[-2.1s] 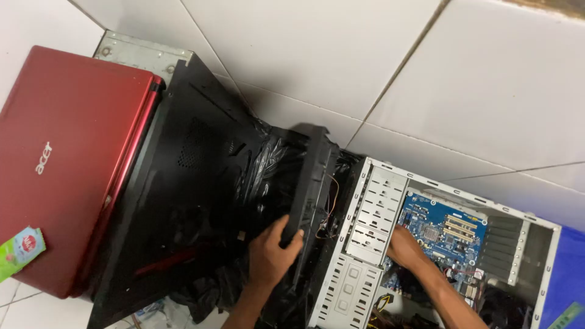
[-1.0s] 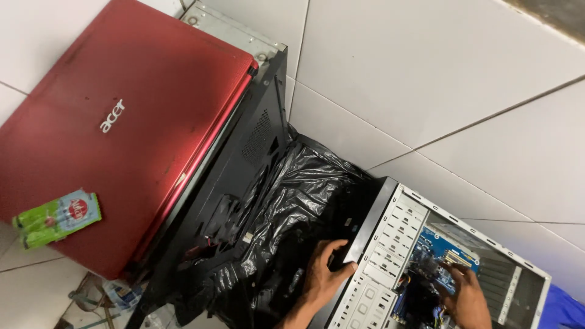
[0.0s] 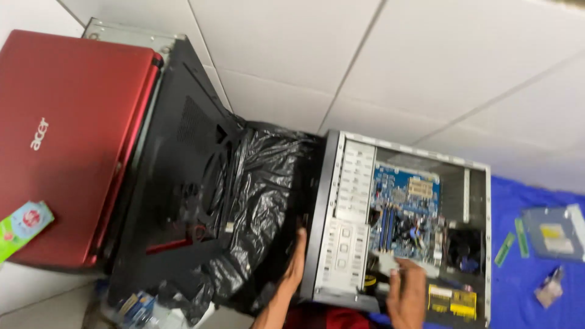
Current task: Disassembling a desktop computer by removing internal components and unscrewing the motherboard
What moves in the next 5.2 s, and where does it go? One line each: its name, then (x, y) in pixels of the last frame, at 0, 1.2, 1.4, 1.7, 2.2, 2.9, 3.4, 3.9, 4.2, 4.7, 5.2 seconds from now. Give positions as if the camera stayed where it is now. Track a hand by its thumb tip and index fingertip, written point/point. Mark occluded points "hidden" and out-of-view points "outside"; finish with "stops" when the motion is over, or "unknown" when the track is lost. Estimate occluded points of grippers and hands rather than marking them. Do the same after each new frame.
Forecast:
black front case panel: (317, 219) (328, 215) (325, 214) (325, 211) (319, 209) (320, 203) stops
thin front panel wires: hidden hidden hidden hidden hidden (392, 196) (390, 199) (428, 179) (432, 198) (417, 216) (412, 214)
left hand: (302, 230)/(298, 216) (302, 181)/(314, 167) (317, 185)/(312, 171) (289, 196)/(294, 186) (312, 223)/(318, 222) (350, 227)/(320, 206) (349, 228)/(319, 208) (378, 228)/(376, 220) (431, 189)/(423, 200) (427, 193)/(431, 194) (415, 195)/(421, 193)
right hand: (395, 271)/(396, 259) (374, 285)/(383, 299) (363, 282)/(375, 297) (369, 278)/(382, 299) (366, 280)/(381, 295) (402, 205)/(398, 198) (417, 198)/(414, 213) (443, 185)/(441, 184) (436, 207)/(433, 196) (415, 239)/(410, 235) (400, 233)/(396, 231)

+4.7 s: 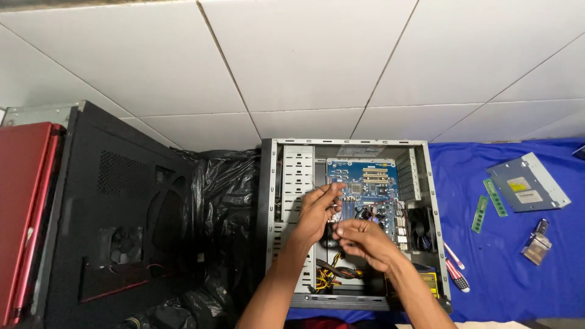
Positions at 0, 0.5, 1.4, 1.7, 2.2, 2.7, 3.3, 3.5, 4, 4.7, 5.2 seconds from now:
thin front panel wires: (335, 210) (331, 209) (340, 200) (341, 202) (342, 202) (338, 196) (345, 201) (345, 198) (338, 183) (329, 178) (327, 180)
left hand: (335, 187)/(344, 187) (325, 191)/(334, 188) (352, 215)/(348, 208) (353, 217)/(351, 210) (355, 219)/(351, 212) (350, 214)/(349, 212) (355, 210)/(354, 209) (351, 208)/(351, 204) (294, 202)/(295, 192) (263, 209)/(264, 200) (264, 207)/(265, 200)
right hand: (338, 233)/(335, 230) (325, 230)/(322, 229) (341, 177)/(336, 176) (340, 178)/(333, 175) (332, 178)/(327, 175) (338, 179)/(331, 177) (352, 218)/(355, 209) (348, 211)/(350, 206) (344, 183)/(339, 179) (335, 177)/(337, 178) (337, 181)/(334, 179)

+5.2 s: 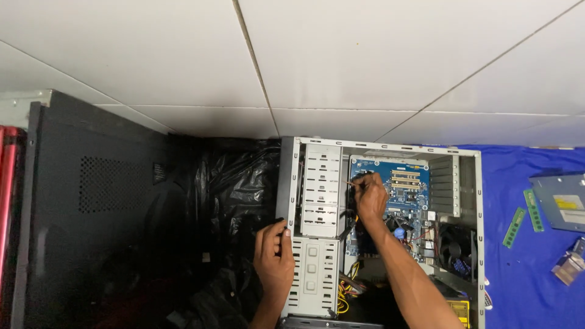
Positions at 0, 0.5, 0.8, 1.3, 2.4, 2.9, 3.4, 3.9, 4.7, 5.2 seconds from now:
silver optical drive: (562, 202) (562, 202) (562, 202) (564, 195) (238, 305) (227, 272) (257, 286) (257, 287) (266, 288) (284, 282)
left hand: (285, 232)/(286, 222) (287, 238)/(287, 230) (287, 238)/(288, 230) (288, 273)/(277, 265) outside (183, 317)/(178, 292) (214, 313)/(215, 293) (214, 305)/(211, 287) (223, 305)/(231, 289) (259, 298)/(261, 284)
right hand: (362, 186)/(359, 184) (407, 240)/(408, 238) (550, 295)/(563, 287) outside outside (334, 325)/(340, 312) outside/(353, 322) outside/(352, 320) outside outside

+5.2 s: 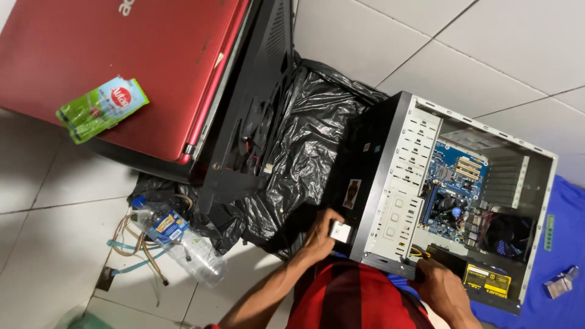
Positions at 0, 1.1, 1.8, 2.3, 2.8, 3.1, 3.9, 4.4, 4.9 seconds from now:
black drive bay cover: (295, 234) (295, 234) (344, 215) (350, 212) (347, 210) (343, 209) (344, 213) (336, 217) (339, 218)
left hand: (331, 236)/(339, 223) (330, 259)/(337, 224) (324, 218)/(340, 209) (340, 217)/(351, 208) (342, 219)/(346, 208) (346, 221)/(341, 203) (332, 219)/(339, 192) (340, 219)/(340, 204) (338, 218)/(338, 208)
right hand: (411, 285)/(422, 280) (409, 289)/(407, 266) (409, 286)/(411, 256) (407, 283)/(410, 266) (406, 285)/(406, 261) (406, 286)/(409, 269) (346, 232)/(345, 217) (344, 223)/(349, 221) (349, 220)/(349, 222)

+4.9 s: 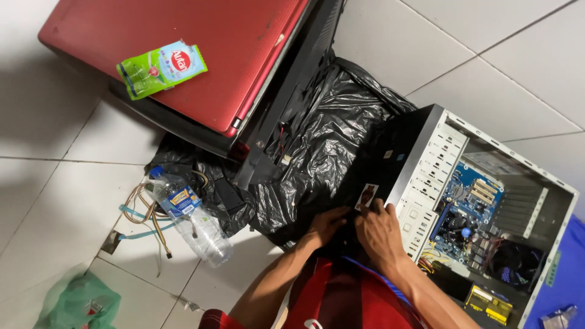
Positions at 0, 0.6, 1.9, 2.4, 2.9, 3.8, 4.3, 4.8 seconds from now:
green RAM stick: (553, 269) (553, 269) (552, 264) (533, 255) outside (506, 256) (462, 226) (446, 224)
green RAM stick: hidden hidden (535, 270) (530, 272) outside (527, 281) (475, 243) (458, 235)
left hand: (349, 219)/(350, 209) (353, 218)/(347, 201) (391, 251)/(373, 232) (507, 314)/(496, 289) (505, 268)/(504, 257) (465, 202)/(467, 196) (449, 189)/(451, 183) (447, 207)/(456, 191)
right hand: (365, 222)/(364, 224) (427, 259)/(426, 251) (543, 278)/(559, 279) (528, 264)/(532, 267) outside (529, 266)/(518, 263) (465, 239)/(463, 239) (452, 235)/(450, 235)

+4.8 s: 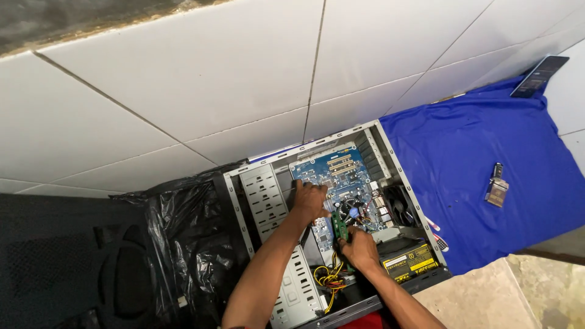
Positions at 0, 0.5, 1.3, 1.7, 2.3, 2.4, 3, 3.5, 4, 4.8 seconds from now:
green RAM stick: (337, 228) (332, 224) (326, 219) (328, 220) (326, 216) (326, 216) (328, 217) (327, 216) stops
green RAM stick: (345, 236) (339, 229) (334, 226) (339, 222) (337, 220) (336, 220) (334, 220) (332, 218) stops
left hand: (328, 214)/(324, 194) (312, 185)/(311, 186) (325, 202)/(324, 201) (326, 199)/(323, 197) (321, 198)/(327, 197) (320, 199)/(326, 197) (321, 196)/(325, 197) (327, 198)/(329, 198) stops
right hand: (340, 242)/(345, 237) (338, 239)/(342, 234) (333, 232)/(334, 225) (329, 233)/(338, 227) (339, 227)/(344, 227) (338, 229)/(342, 227) (335, 229)/(339, 229) (340, 225)/(337, 226) stops

